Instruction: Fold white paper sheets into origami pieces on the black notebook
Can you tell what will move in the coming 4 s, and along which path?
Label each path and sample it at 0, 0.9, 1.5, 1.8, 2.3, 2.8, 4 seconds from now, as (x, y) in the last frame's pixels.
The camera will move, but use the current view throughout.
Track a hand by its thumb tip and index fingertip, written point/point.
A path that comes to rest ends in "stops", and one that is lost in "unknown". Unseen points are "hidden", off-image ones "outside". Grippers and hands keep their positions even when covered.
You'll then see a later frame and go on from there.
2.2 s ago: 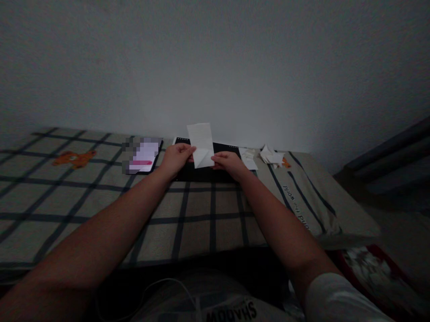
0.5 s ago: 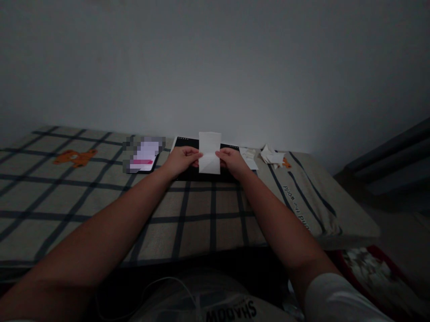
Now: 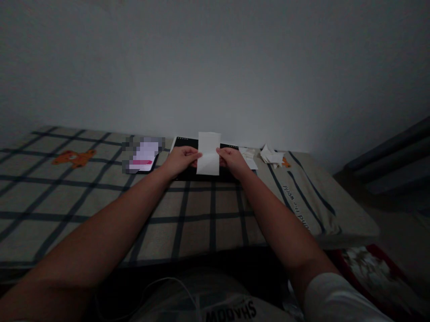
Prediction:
white paper sheet: (209, 153) (208, 161) (203, 154) (205, 158) (204, 158) (204, 160) (208, 167)
left hand: (203, 156)/(201, 157) (197, 147)/(202, 151) (202, 153)/(200, 149) (203, 152)/(201, 152) (202, 151)/(196, 154) (203, 151)/(199, 154) (207, 156)/(206, 160)
right hand: (216, 150)/(216, 155) (217, 154)/(213, 152) (212, 154)/(210, 155) (212, 158)/(211, 159) (212, 155)/(212, 155) (213, 154)/(211, 154) (209, 157)/(208, 157)

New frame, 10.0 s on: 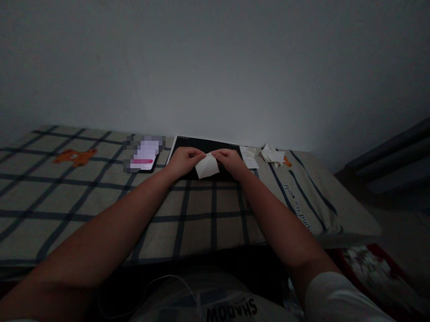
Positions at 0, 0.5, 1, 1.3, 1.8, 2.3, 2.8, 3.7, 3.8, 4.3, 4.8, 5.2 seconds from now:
white paper sheet: (207, 166) (210, 160) (211, 159) (209, 157) (207, 158) (207, 161) (205, 161) (209, 149) (209, 149) (207, 153) (207, 151) (209, 149)
left hand: (205, 155)/(205, 157) (203, 153)/(203, 155) (202, 153)/(203, 154) (199, 151)/(198, 152) (199, 150)/(196, 154) (201, 151)/(198, 155) (201, 150)/(199, 152) (200, 145)/(202, 148) (202, 150)/(203, 149) (203, 153)/(200, 153) (202, 151)/(203, 146) (200, 150)/(199, 146)
right hand: (212, 154)/(209, 156) (215, 151)/(214, 153) (216, 150)/(215, 152) (218, 149)/(214, 145) (218, 152)/(215, 146) (217, 155)/(217, 152) (216, 157)/(216, 154) (217, 154)/(219, 155) (218, 153)/(219, 154) (216, 152)/(216, 155) (215, 151)/(214, 153) (218, 149)/(216, 151)

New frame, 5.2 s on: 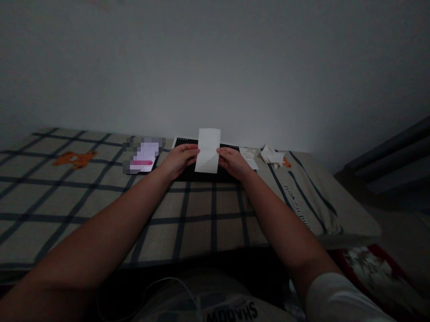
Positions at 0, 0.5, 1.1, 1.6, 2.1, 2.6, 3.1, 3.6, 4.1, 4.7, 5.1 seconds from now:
white paper sheet: (208, 150) (208, 153) (206, 152) (206, 151) (207, 155) (208, 150) (207, 152) (205, 155) (200, 164) (209, 165) (209, 164)
left hand: (200, 151)/(199, 147) (204, 152)/(200, 149) (209, 155)/(209, 145) (206, 152)/(209, 147) (209, 157)/(212, 154) (202, 148)/(203, 150) (202, 149)/(202, 151) (198, 152)/(198, 146) (198, 156)/(203, 155) (203, 172)/(207, 172) (201, 171)/(205, 171)
right hand: (218, 150)/(216, 152) (213, 153)/(210, 148) (209, 152)/(206, 147) (213, 150)/(213, 153) (211, 154)/(212, 156) (216, 150)/(217, 153) (215, 151)/(215, 152) (213, 156)/(214, 161) (215, 160)/(211, 158) (218, 172)/(216, 171) (219, 170)/(217, 172)

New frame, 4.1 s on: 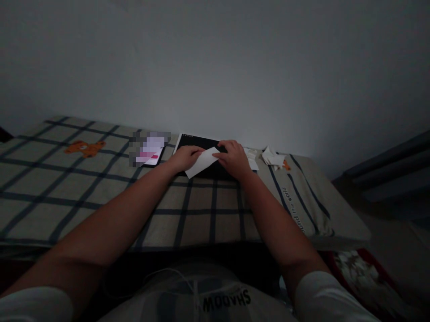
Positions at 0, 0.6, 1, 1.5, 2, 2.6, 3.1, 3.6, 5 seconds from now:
white paper sheet: (202, 161) (211, 162) (211, 161) (208, 162) (207, 162) (205, 161) (205, 157) (205, 157) (202, 162)
left hand: (201, 153)/(206, 152) (206, 168)/(209, 168) (203, 167)/(207, 168) (202, 163)/(204, 165) (202, 160)/(203, 161) (205, 165)/(207, 153) (206, 167)/(208, 151) (207, 165)/(207, 150) (205, 165)/(206, 156)
right hand: (217, 158)/(214, 156) (220, 170)/(218, 168) (221, 167)/(219, 169) (218, 168)/(219, 170) (219, 168)/(217, 170) (216, 168)/(216, 171) (217, 165)/(216, 167) (217, 167)/(215, 168) (214, 175)/(211, 175)

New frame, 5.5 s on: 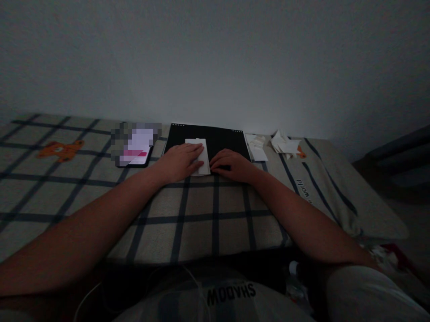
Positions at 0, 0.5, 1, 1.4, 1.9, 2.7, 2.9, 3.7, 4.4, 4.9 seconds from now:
left hand: (203, 163)/(205, 149) (205, 165)/(205, 151) (205, 165)/(205, 151) (205, 166)/(205, 151) (206, 166)/(205, 152) (200, 155)/(202, 146) (200, 158)/(201, 154) (200, 159)/(202, 151) (199, 159)/(203, 150) (198, 153)/(201, 144)
right hand: (214, 172)/(210, 173) (214, 171)/(209, 173) (214, 171)/(210, 173) (214, 171)/(209, 172) (209, 158)/(204, 158) stops

